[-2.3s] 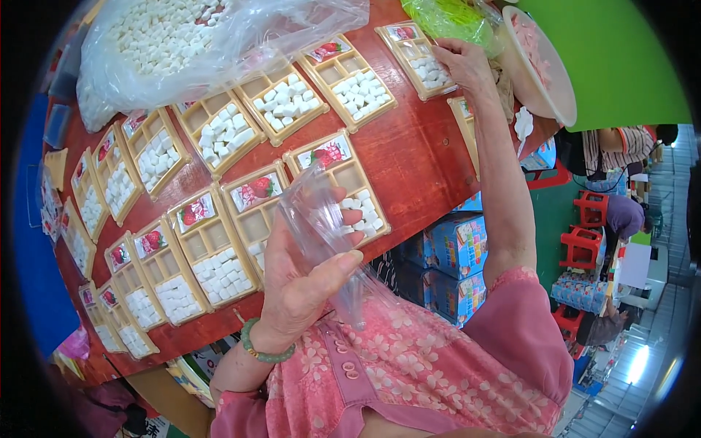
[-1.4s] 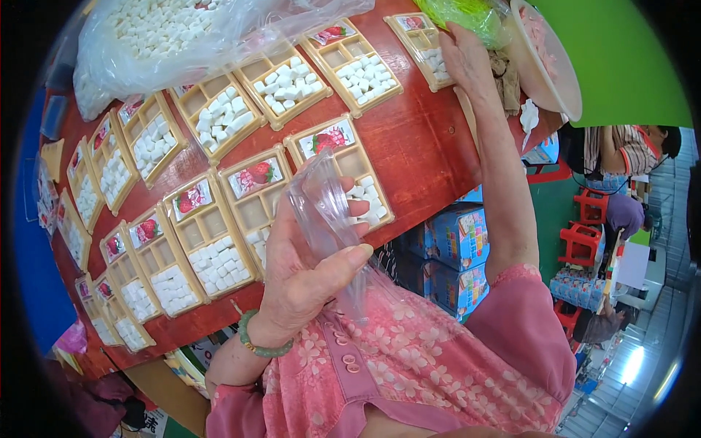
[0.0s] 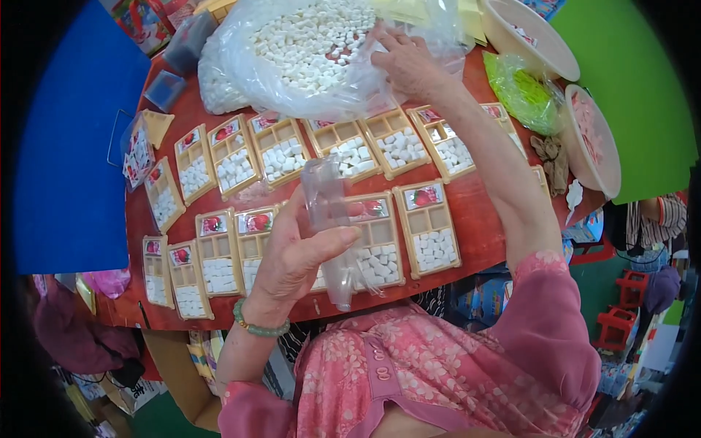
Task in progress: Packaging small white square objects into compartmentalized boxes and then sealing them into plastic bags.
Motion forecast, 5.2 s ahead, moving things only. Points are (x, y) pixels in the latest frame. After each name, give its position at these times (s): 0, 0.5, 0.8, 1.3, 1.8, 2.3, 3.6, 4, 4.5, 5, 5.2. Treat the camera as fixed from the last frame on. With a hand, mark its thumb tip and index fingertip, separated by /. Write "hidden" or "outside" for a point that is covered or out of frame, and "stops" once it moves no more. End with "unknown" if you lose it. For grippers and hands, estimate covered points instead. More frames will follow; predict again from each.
stack of clear plastic lids: (330, 228) (298, 112) (308, 94) (279, 69) (288, 77) (302, 84) (272, 89) (321, 152) (322, 192) (300, 229) (300, 239)
large plastic bag of white squares: (307, 53) (279, 46) (286, 39) (300, 42) (269, 47) (303, 15) (272, 79) stops
clear plastic lid: hidden hidden hidden hidden hidden hidden hidden (339, 158) (401, 173) (447, 144) (442, 139)
left hand: (352, 232)/(340, 177) (288, 140)/(281, 91) (292, 113)/(278, 98) (259, 88)/(251, 63) (265, 91)/(267, 63) (277, 100)/(276, 79) (293, 97)/(296, 77) (349, 144)/(343, 126) (344, 187)/(336, 146) (311, 246)/(307, 180) (307, 262)/(303, 191)
right hand: (393, 69)/(375, 52) outside (392, 6)/outside (321, 72)/(320, 66) (323, 67)/(313, 63) (326, 51)/(334, 46) (353, 102)/(347, 108) (341, 176)/(336, 170) (407, 177)/(396, 176) (472, 138)/(464, 132) (470, 128)/(463, 121)

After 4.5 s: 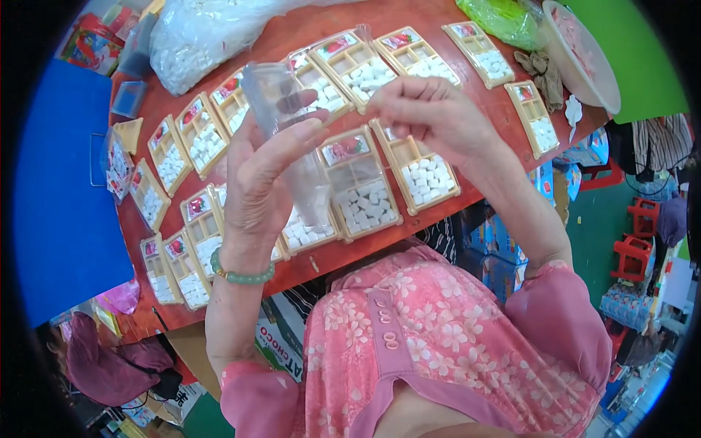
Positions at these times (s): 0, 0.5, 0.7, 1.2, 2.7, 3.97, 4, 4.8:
stack of clear plastic lids: (287, 137) (269, 184) (272, 195) (271, 190) (263, 201) (270, 210) (268, 212) (266, 231)
beige compartment box of white squares: (418, 60) (418, 60) (418, 60) (418, 60) (415, 61) (447, 61) stops
clear plastic lid: (370, 93) (429, 64) (424, 61) (430, 61) (419, 61) (446, 59) stops
left hand: (306, 123)/(296, 85) (280, 199)/(272, 130) (280, 219)/(271, 144) (284, 223)/(272, 147) (271, 235)/(271, 158) (280, 251)/(283, 163) (279, 252)/(283, 164) (278, 277)/(281, 180)
right hand: (383, 101)/(372, 103) (456, 54)/(446, 50) (452, 46)/(443, 40) (449, 51)/(444, 46) (416, 63)/(406, 38) (374, 108)/(363, 52) (374, 109)/(363, 51) (361, 120)/(346, 54)

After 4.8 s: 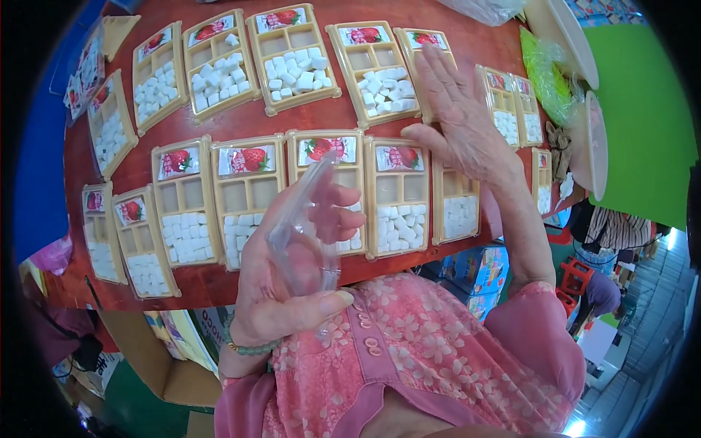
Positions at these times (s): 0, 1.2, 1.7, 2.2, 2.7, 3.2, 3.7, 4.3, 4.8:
stack of clear plastic lids: (307, 235) (313, 241) (313, 232) (320, 250) (336, 224) (364, 230) (378, 219) (369, 204) (363, 185)
clear plastic lid: hidden hidden hidden hidden hidden hidden hidden (410, 171) (448, 77)
left hand: (342, 306)/(322, 167) (347, 314)/(327, 177) (348, 315)/(328, 172) (345, 284)/(333, 174) (360, 232)/(345, 148) (390, 243)/(367, 149) (415, 226)/(385, 147) (409, 189)/(371, 132) (403, 185)/(361, 108)
right hand: (405, 127)/(421, 56) (373, 165)/(371, 75) (369, 168)/(364, 81) unknown

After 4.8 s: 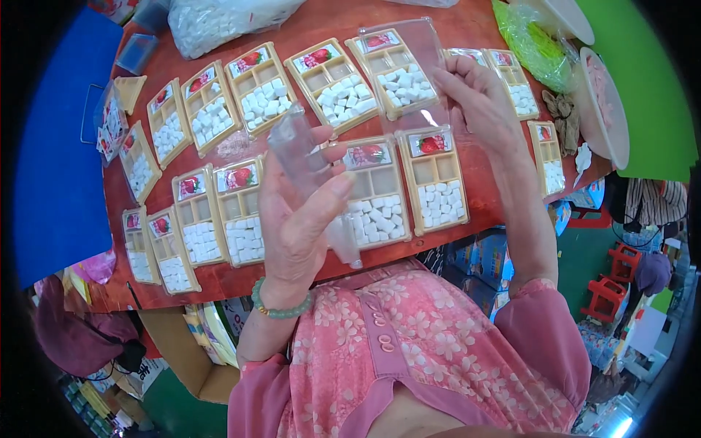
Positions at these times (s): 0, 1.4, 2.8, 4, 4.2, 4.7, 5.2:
stack of clear plastic lids: (313, 184) (299, 198) (277, 197) (255, 200) (257, 203) (252, 211) (274, 202)
beige compartment box of white squares: (395, 72) (395, 72) (395, 72) (395, 72) (395, 72) (375, 76) (406, 76)
clear plastic lid: (405, 70) (296, 155) (396, 68) (399, 73) (397, 73) (369, 76) (403, 74)
left hand: (342, 179)/(310, 121) (327, 188)/(297, 135) (291, 203)/(282, 140) (258, 220)/(261, 145) (257, 224)/(262, 146) (253, 234)/(257, 152) (271, 193)/(280, 142)
right hand: (433, 74)/(430, 79) (357, 188)/(377, 172) (426, 57)/(425, 53) (420, 60)/(430, 56) (418, 59)/(428, 54) (379, 61)/(381, 27) (398, 66)/(394, 38)

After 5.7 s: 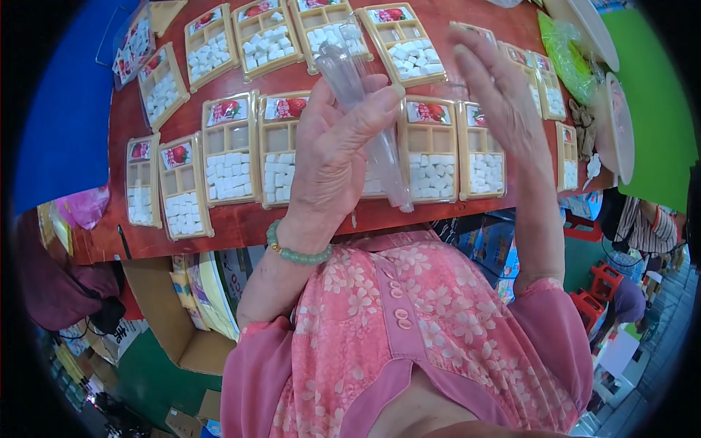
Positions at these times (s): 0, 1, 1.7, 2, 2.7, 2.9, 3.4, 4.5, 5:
stack of clear plastic lids: (364, 123) (320, 118) (303, 126) (304, 131) (282, 131) (281, 132) (314, 132) (309, 129) (319, 136)
beige compartment box of white squares: (403, 45) (403, 45) (403, 45) (403, 45) (394, 44) (404, 46) (438, 45) (450, 55) (450, 55)
clear plastic lid: hidden (416, 43) (411, 47) (412, 47) (390, 41) (401, 44) (437, 43) (450, 52) (450, 52)
left hand: (386, 94)/(374, 69) (341, 106)/(323, 61) (323, 124)/(306, 69) (311, 125)/(302, 66) (288, 138)/(288, 74) (287, 136)/(292, 72) (291, 104)/(315, 65) (310, 105)/(318, 68) (346, 126)/(330, 72)
right hand: (459, 59)/(457, 33) (443, 37)/(438, 31) (440, 43)/(443, 32) (435, 43)/(440, 30) (390, 28)/outside (392, 40)/(388, 7) (425, 41)/(418, 7) (337, 151)/(329, 156) (365, 152)/(361, 152)

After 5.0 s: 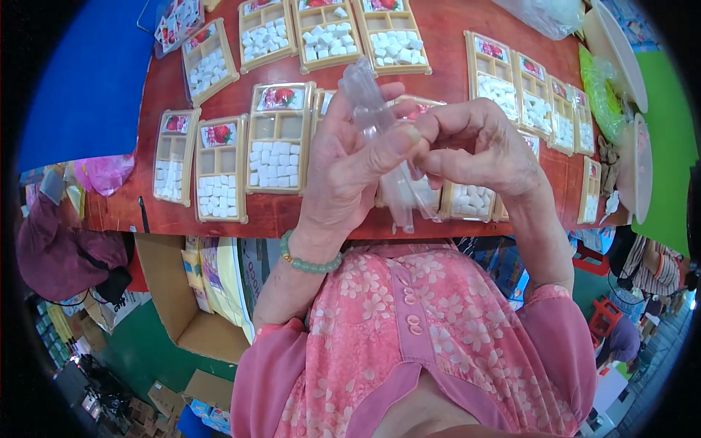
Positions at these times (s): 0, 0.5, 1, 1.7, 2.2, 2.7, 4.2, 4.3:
stack of clear plastic lids: (378, 142) (376, 134) (342, 144) (264, 146) (226, 169) (229, 168) (266, 143) (278, 136)
left hand: (410, 138)/(393, 81) (409, 130)/(371, 79) (367, 158)/(321, 86) (276, 178)/(262, 104) (208, 189)/(221, 118) (207, 185)/(225, 119) (278, 139)/(248, 98) (293, 135)/(259, 88)
right hand: (423, 165)/(417, 164) (421, 159)/(421, 151) (378, 185)/(393, 174) (303, 211)/(321, 188) (330, 63)/(331, 59) (355, 22)/(358, 21) (328, 159)/(290, 95) (344, 167)/(307, 96)

